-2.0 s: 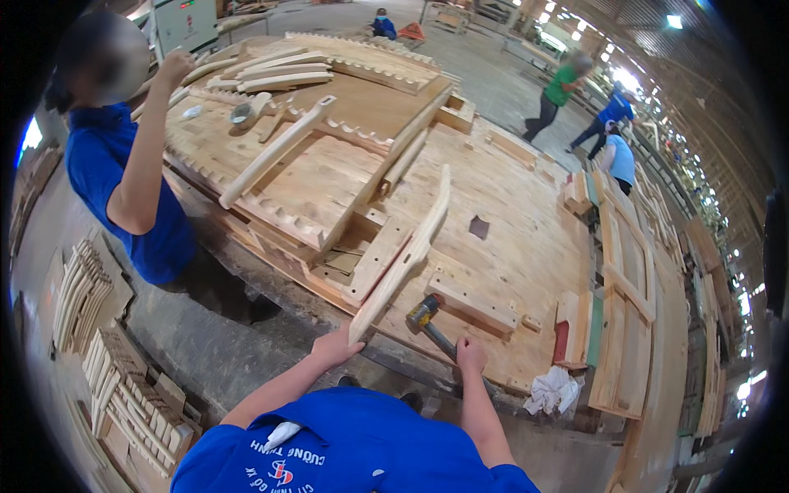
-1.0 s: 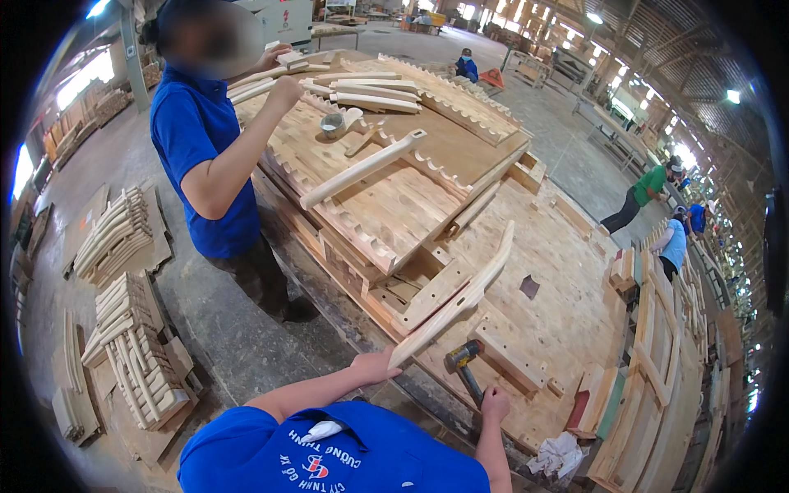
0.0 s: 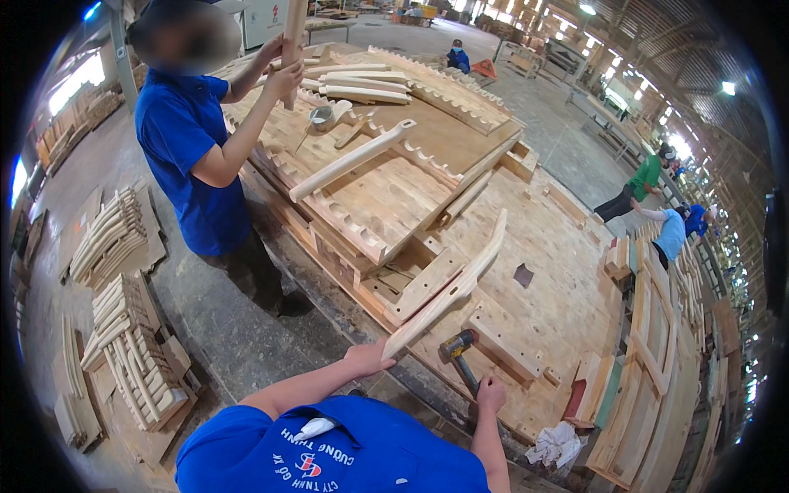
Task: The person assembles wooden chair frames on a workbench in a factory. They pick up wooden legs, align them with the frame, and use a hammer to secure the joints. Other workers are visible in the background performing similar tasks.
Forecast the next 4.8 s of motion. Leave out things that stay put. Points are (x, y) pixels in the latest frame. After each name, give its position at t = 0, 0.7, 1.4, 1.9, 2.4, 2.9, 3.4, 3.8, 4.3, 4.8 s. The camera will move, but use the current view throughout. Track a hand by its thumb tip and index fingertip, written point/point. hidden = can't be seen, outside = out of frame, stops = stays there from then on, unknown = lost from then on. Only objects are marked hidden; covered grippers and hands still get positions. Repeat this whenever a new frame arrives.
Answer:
flat wooden cross rail: (293, 43) (393, 157) (411, 148) (519, 233) (541, 298) (514, 327) (506, 323) (504, 321) (512, 326) (520, 335)
yellow and black mallet: (462, 365) (461, 365) (459, 367) (475, 379) (475, 379) (475, 379) (475, 379) (475, 379) (475, 379) (466, 371)
left hand: (394, 364)/(381, 344) (393, 178)/(387, 169) (412, 160)/(403, 148) (518, 241)/(505, 238) (533, 341)/(527, 334) (375, 356)/(363, 335) (379, 358)/(371, 333) (380, 359)/(371, 336) (378, 255)/(372, 243) (339, 171)/(329, 157)
right hand: (487, 376)/(486, 382) (484, 376)/(484, 383) (480, 378)/(479, 384) (525, 334)/(527, 333) (540, 344)/(557, 316) (518, 346)/(524, 329) (515, 332)/(516, 335) (513, 330)/(516, 336) (516, 334)/(522, 327) (484, 395)/(486, 391)

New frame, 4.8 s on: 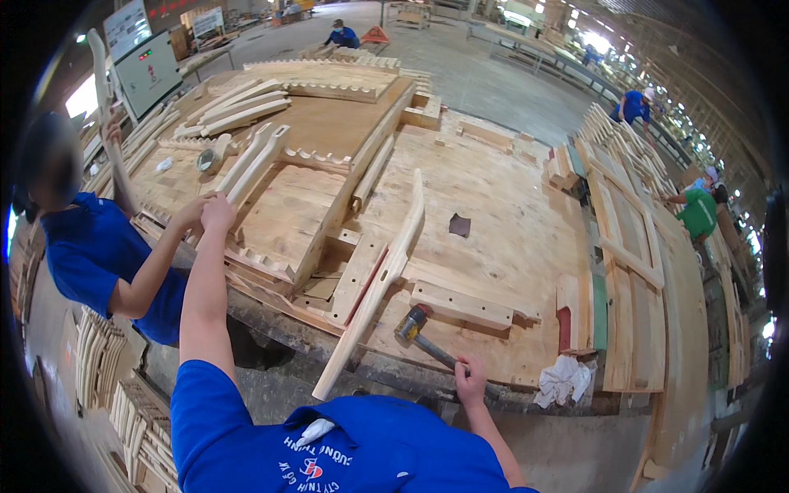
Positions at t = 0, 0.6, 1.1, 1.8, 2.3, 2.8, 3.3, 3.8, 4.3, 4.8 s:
short wooden front leg: (253, 176) (366, 176) (536, 320) (542, 369) (539, 368) stops
left hand: (235, 206)/(222, 197) (350, 218)/(340, 214) (517, 356)/(514, 346) (336, 349)/(319, 331) (341, 360)/(327, 335) (390, 334)/(391, 300) (462, 317)/(473, 274) (458, 318)/(470, 273) stops
right hand: (458, 363)/(459, 358) (456, 349)/(460, 334) (509, 366)/(533, 342) (522, 407)/(542, 389) (523, 408)/(544, 388) (521, 411)/(543, 391) (512, 430)/(528, 418) (515, 431)/(514, 430) stops

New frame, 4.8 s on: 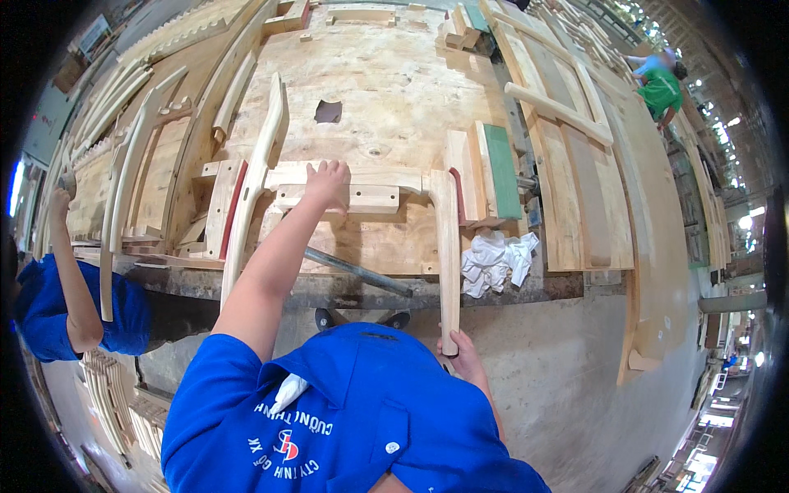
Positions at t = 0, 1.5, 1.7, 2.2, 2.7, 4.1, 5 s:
flat wooden cross rail: (348, 175) (340, 174) (344, 172) (337, 172) stops
short wooden front leg: (449, 259) (427, 253) stops
yellow and black mallet: (338, 264) (338, 264) (338, 264) (338, 264) (333, 264) (371, 151) (345, 104)
left hand: (341, 213)/(342, 163) (344, 214)/(338, 161) (345, 214)/(338, 160) (346, 215)/(337, 162) (349, 214)/(341, 172) (250, 319)/(235, 309) (250, 318)/(234, 308)
right hand: (451, 330)/(443, 329) (476, 267)/(492, 262) (504, 256)/(514, 253) (500, 273)/(516, 260) (404, 289)/(406, 279) (328, 225)/(325, 234) (330, 195)/(332, 208)

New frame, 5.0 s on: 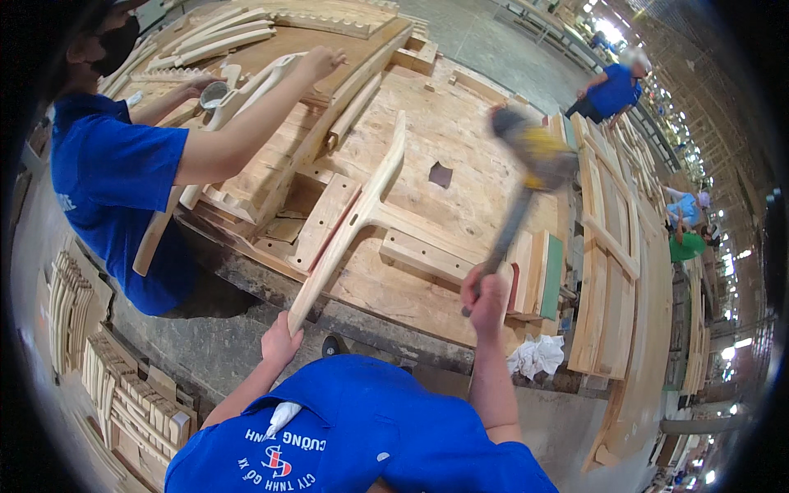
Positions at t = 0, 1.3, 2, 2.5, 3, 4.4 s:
long curved wooden back leg: (365, 212) (365, 206) (369, 208) (370, 208) (369, 205) (276, 210)
flat wooden cross rail: (432, 234) (432, 234) (432, 234) (432, 234) (439, 235) (454, 274)
short wooden front leg: (495, 334) (495, 334) (495, 334) (495, 334) (494, 338) (559, 355)
yellow and black mallet: (518, 207) (579, 301) (402, 313) (391, 299) stops
left hand: (302, 333)/(287, 315) (298, 329)/(287, 310) (302, 330)/(289, 312) (302, 331)/(291, 314) (310, 313)/(298, 299) (323, 322)/(311, 312)
right hand: (490, 279)/(470, 283) (524, 323)/(499, 322) (428, 351)/(442, 355) (422, 332)/(436, 331) (481, 358)/(485, 361) (516, 372)/(527, 367)

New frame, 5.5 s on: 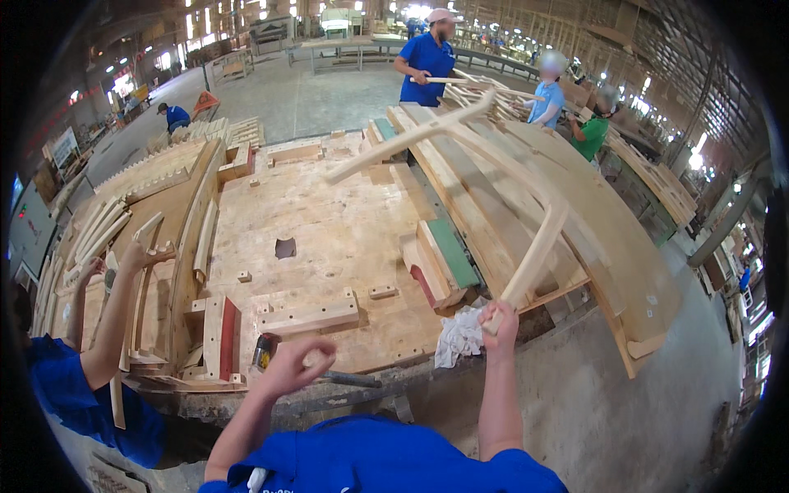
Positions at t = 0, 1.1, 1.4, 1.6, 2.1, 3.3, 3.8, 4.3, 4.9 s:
long curved wooden back leg: (438, 127) (455, 127) stops
flat wooden cross rail: (503, 160) (486, 153) stops
short wooden front leg: (530, 265) (466, 187) stops
left hand: (327, 361)/(327, 351) (297, 424)/(294, 421) (299, 424)/(294, 419) (289, 426)/(270, 408) (299, 431)/(265, 404) (302, 443)/(276, 413) (297, 436)/(274, 406) stops
right hand: (497, 300)/(497, 303) (440, 197)/(439, 198) (382, 309)/(378, 309) (378, 348)/(379, 350) (373, 347)/(376, 347) (370, 350)/(375, 350) stops

